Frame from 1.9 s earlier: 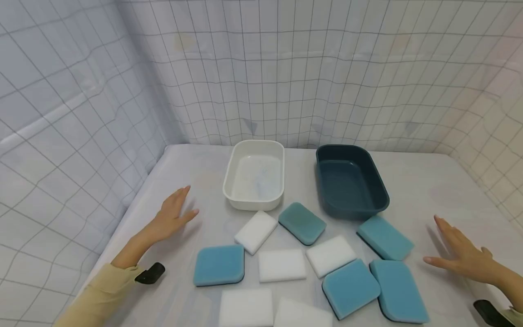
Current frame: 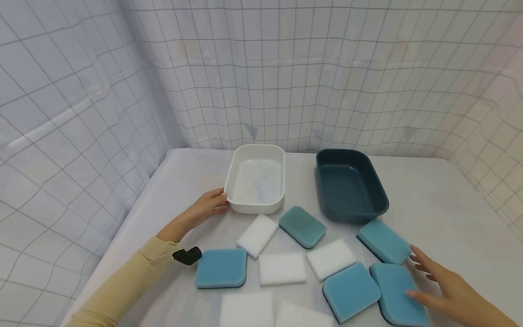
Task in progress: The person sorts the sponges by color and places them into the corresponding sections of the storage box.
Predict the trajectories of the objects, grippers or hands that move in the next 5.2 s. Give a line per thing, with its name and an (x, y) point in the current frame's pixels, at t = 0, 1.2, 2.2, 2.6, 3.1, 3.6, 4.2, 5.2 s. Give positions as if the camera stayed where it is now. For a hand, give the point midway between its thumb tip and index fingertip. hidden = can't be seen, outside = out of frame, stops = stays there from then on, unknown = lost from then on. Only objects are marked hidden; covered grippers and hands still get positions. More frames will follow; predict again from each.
blue sponge: (399, 293) (396, 292) (405, 291) (406, 287) (397, 265) (361, 234) (338, 219) (317, 206)
right hand: (399, 267) (379, 287) (394, 289) (398, 284) (388, 266) (355, 236) (332, 221) (310, 207)

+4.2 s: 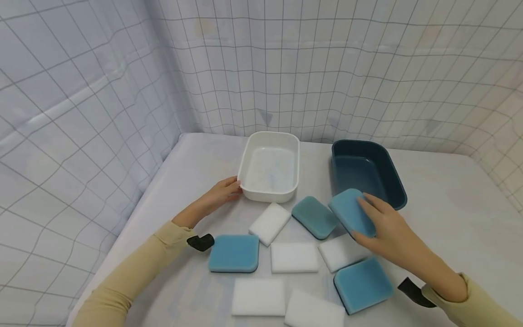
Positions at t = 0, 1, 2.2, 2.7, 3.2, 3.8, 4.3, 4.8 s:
blue sponge: (354, 213) (332, 199) (304, 181) (287, 173) (275, 170) (267, 170) (271, 176) (271, 176)
right hand: (347, 216) (326, 200) (296, 182) (279, 175) (269, 172) (263, 166) (270, 163) (275, 167)

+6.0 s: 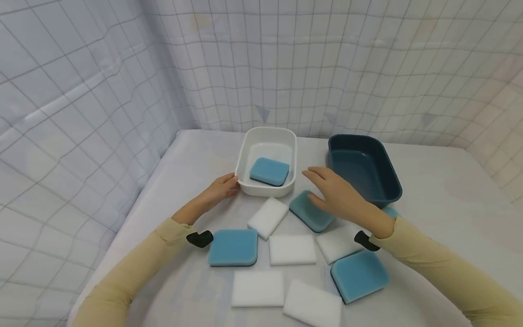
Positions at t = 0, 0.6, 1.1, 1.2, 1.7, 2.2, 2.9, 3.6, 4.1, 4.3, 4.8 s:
right hand: (297, 184) (316, 198) (324, 209) (324, 210) (328, 219) (332, 232) (335, 250) (341, 275) (347, 277) (347, 279) (344, 269)

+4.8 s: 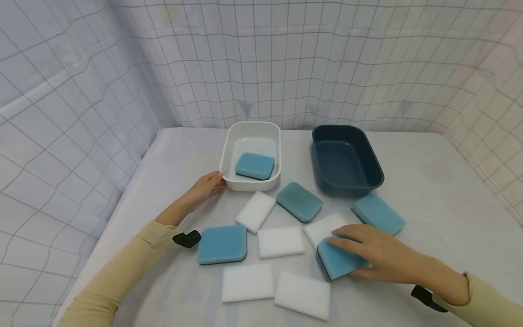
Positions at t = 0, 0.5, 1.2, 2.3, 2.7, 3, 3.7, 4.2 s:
blue sponge: (343, 256) (334, 244) (312, 223) (287, 187) (280, 179) (271, 172) (262, 165) (258, 165)
right hand: (329, 256) (321, 245) (301, 225) (276, 190) (269, 182) (260, 173) (251, 166) (247, 166)

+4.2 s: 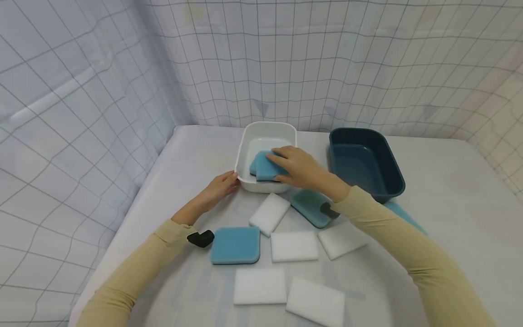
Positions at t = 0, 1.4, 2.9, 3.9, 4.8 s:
right hand: (263, 167) (259, 172) (293, 199) (324, 213) (370, 217)

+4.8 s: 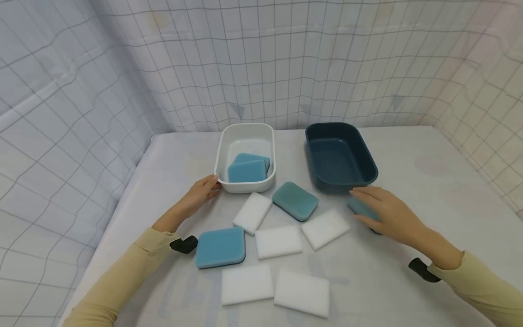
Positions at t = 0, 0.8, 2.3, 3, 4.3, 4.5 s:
blue sponge: (366, 211) (373, 211) (372, 210) (362, 213) (308, 195) (298, 188)
right hand: (343, 205) (365, 211) (364, 215) (356, 219) (306, 201) (297, 194)

